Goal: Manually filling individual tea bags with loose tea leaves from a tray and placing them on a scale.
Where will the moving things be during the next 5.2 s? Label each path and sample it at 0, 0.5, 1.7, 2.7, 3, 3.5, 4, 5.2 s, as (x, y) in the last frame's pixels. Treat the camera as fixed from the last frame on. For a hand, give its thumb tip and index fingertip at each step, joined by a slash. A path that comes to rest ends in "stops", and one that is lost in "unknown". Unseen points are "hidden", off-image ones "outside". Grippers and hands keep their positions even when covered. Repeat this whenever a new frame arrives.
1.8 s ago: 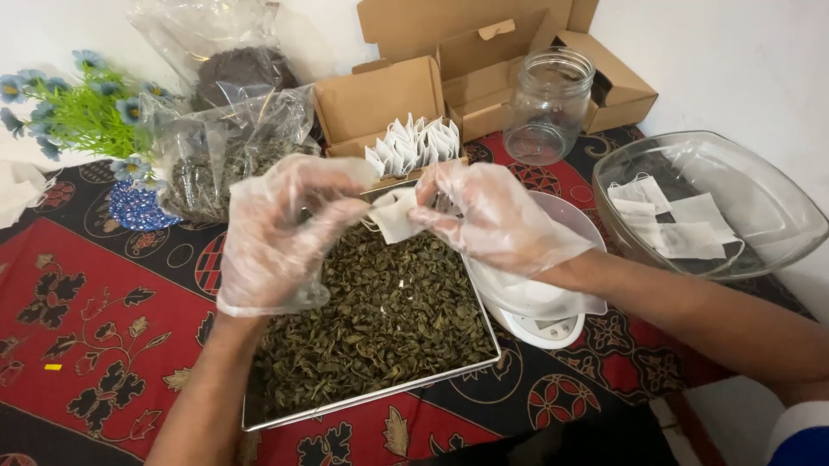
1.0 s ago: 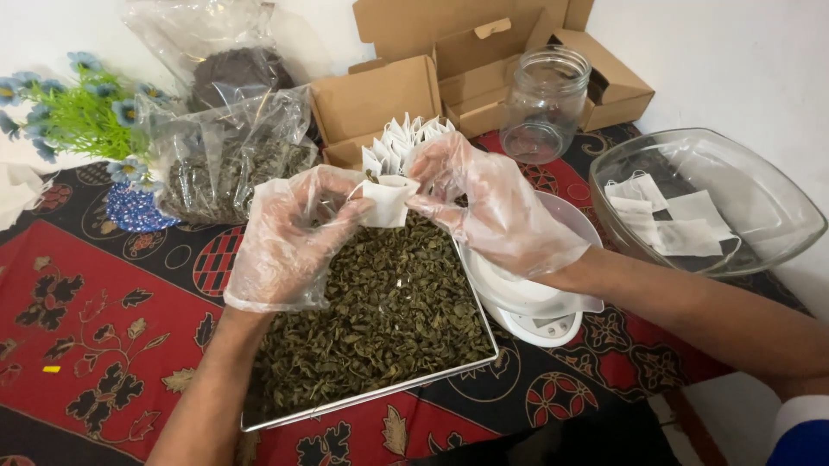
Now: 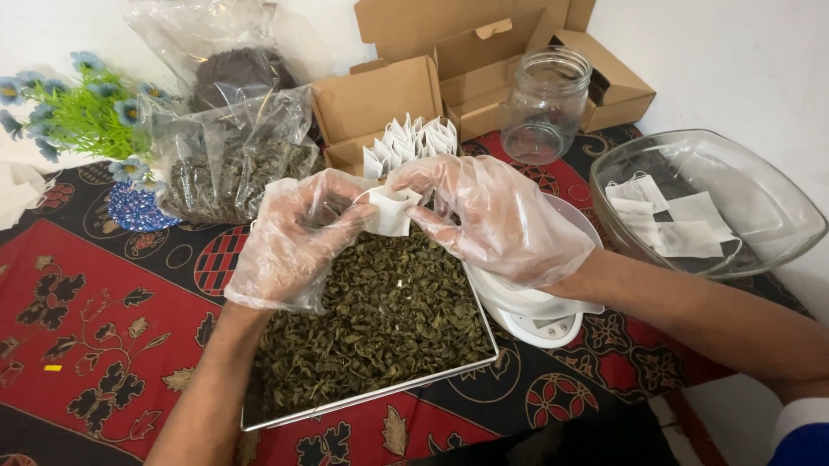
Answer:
white drawstring tea bag: (390, 212) (387, 213) (384, 226) (387, 236) (391, 235) (380, 230) (385, 217) (394, 209)
left hand: (371, 207)/(364, 214) (373, 206)/(372, 203) (406, 257)/(400, 253) (409, 257)/(378, 262) (406, 260)/(385, 265) (405, 256)/(397, 253) (381, 305)/(390, 290) (381, 267)/(393, 250)
right hand: (418, 206)/(398, 181) (423, 215)/(389, 201) (417, 222)/(397, 217) (442, 211)/(427, 205) (427, 246)/(416, 223) (410, 234)/(400, 232) (416, 220)/(413, 207) (421, 210)/(419, 206)

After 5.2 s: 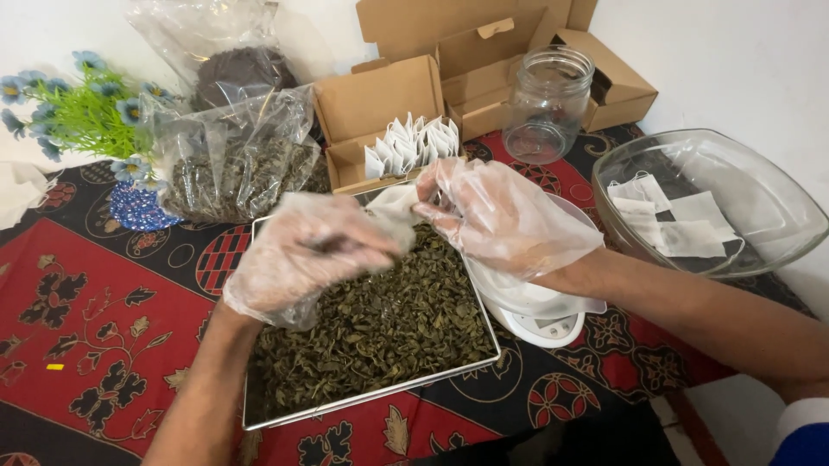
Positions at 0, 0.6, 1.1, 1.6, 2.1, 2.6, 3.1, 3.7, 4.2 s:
left hand: (382, 264)/(394, 247) (371, 218)/(377, 199) (375, 217)/(377, 209) (379, 207)/(371, 213) (380, 227)/(376, 213) (371, 240)/(366, 254) (385, 281)/(388, 268) (381, 251)/(372, 263) (356, 201)/(356, 192)
right hand: (422, 207)/(419, 203) (421, 220)/(419, 217) (431, 228)/(415, 217) (432, 229)/(413, 220) (422, 219)/(420, 215) (437, 217)/(421, 213) (426, 215)/(419, 214) (423, 212)/(417, 210) (425, 219)/(420, 217)

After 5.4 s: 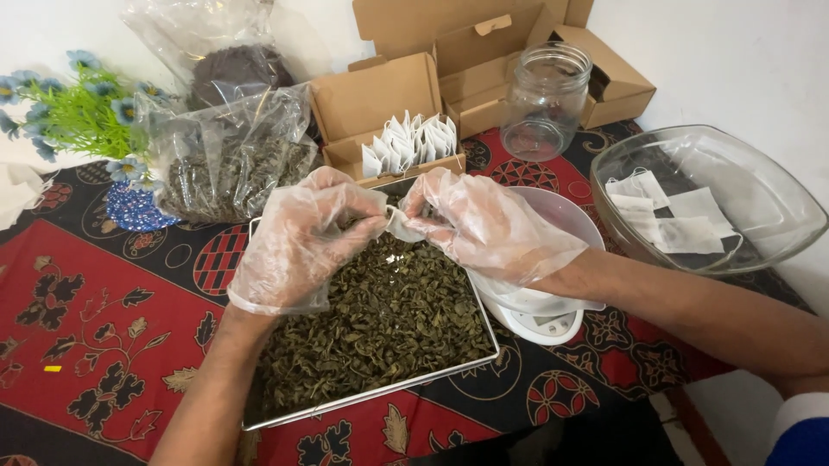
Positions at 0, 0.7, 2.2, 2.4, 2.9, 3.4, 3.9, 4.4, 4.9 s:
white drawstring tea bag: (404, 225) (394, 216) (394, 220) (388, 223) (388, 234) (384, 237) (386, 232) (388, 234) (390, 238)
left hand: (382, 220)/(383, 215) (382, 226)/(380, 214) (381, 211)/(374, 214) (402, 256)/(409, 192) (407, 256)/(413, 240) (404, 251)/(410, 249) (401, 257)/(396, 253) (400, 253)/(408, 249) (402, 245)/(408, 244)
right hand: (424, 225)/(414, 222) (408, 217)/(416, 215) (433, 216)/(406, 191) (415, 215)/(408, 213) (420, 229)/(409, 224) (402, 233)/(404, 227) (409, 225)/(408, 221) stops

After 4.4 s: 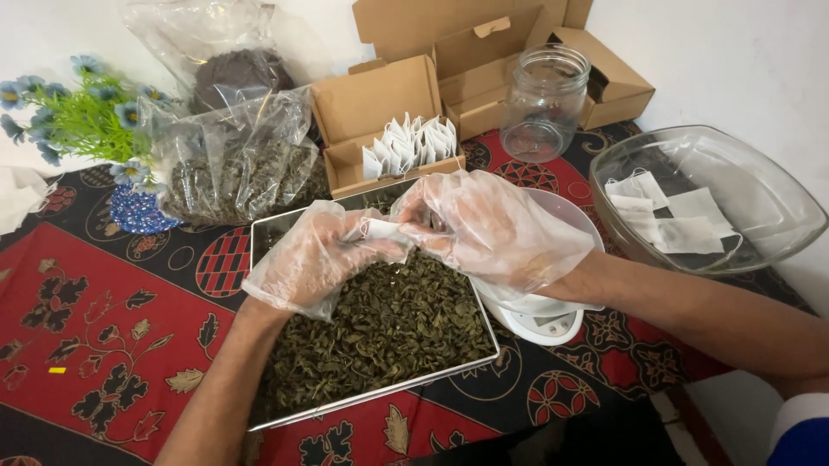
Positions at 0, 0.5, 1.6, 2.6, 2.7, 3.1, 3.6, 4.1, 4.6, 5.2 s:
white drawstring tea bag: (387, 234) (389, 238) (499, 241) (532, 264) (532, 264) (532, 264) (532, 264) (532, 264) (531, 263) (510, 247)
left hand: (400, 253)/(407, 249) (401, 245)/(407, 244) (397, 245)/(407, 237) (405, 240)/(407, 238) (400, 247)/(406, 240) (403, 236)/(407, 238) (400, 250)/(407, 241) stops
right hand: (411, 229)/(408, 223) (412, 230)/(406, 226) (510, 217)/(485, 219) (517, 198)/(509, 202) (520, 203)/(511, 206) (515, 205)/(505, 206) (518, 213)/(504, 208) (522, 219)/(505, 204) (564, 249)/(512, 234) (549, 220)/(516, 229)

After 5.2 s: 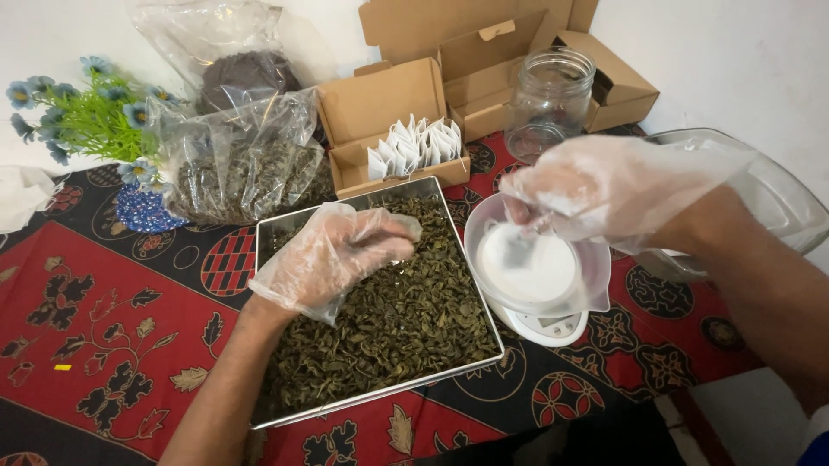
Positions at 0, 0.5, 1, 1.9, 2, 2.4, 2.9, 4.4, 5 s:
white drawstring tea bag: (517, 246) (422, 246) (364, 157) (365, 144) (370, 148) (374, 158) stops
left hand: (411, 251)/(419, 238) (421, 281)/(438, 224) (357, 165)/(359, 165) (367, 126)/(320, 87) (373, 143)/(355, 159) (366, 159)/(366, 153) (298, 119)/(306, 117) (351, 251)/(360, 252) (347, 241)/(364, 235)
right hand: (556, 219)/(523, 228) (574, 280)/(527, 245) (460, 202)/(435, 183) (448, 191)/(444, 182) (451, 190)/(444, 184) (446, 188)/(441, 177) (498, 170)/(454, 164) (657, 234)/(623, 208) (623, 145)/(625, 145)

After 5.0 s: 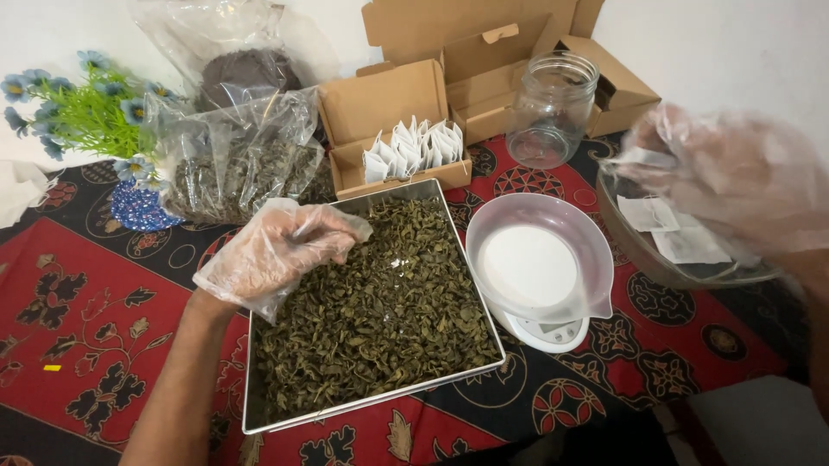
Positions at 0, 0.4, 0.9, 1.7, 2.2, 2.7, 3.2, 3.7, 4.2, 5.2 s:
white drawstring tea bag: (644, 160) (432, 219) (380, 239) (370, 231) (366, 244) (367, 226) (367, 240) stops
left hand: (349, 243)/(366, 238) (367, 270)/(378, 217) (369, 244)/(368, 240) (357, 230)/(356, 226) (362, 232)/(359, 225) (374, 240)/(369, 215) (368, 236)/(367, 225) (365, 240)/(368, 226) (372, 241)/(373, 224) (357, 234)/(366, 218)
right hand: (628, 152)/(629, 151) (449, 214)/(437, 226) (398, 213)/(364, 197) (356, 239)/(360, 206) (367, 231)/(380, 224) (391, 238)/(389, 231) (392, 245)/(380, 241) (396, 250)/(379, 241) (389, 238)/(377, 235) (393, 242)/(390, 239)

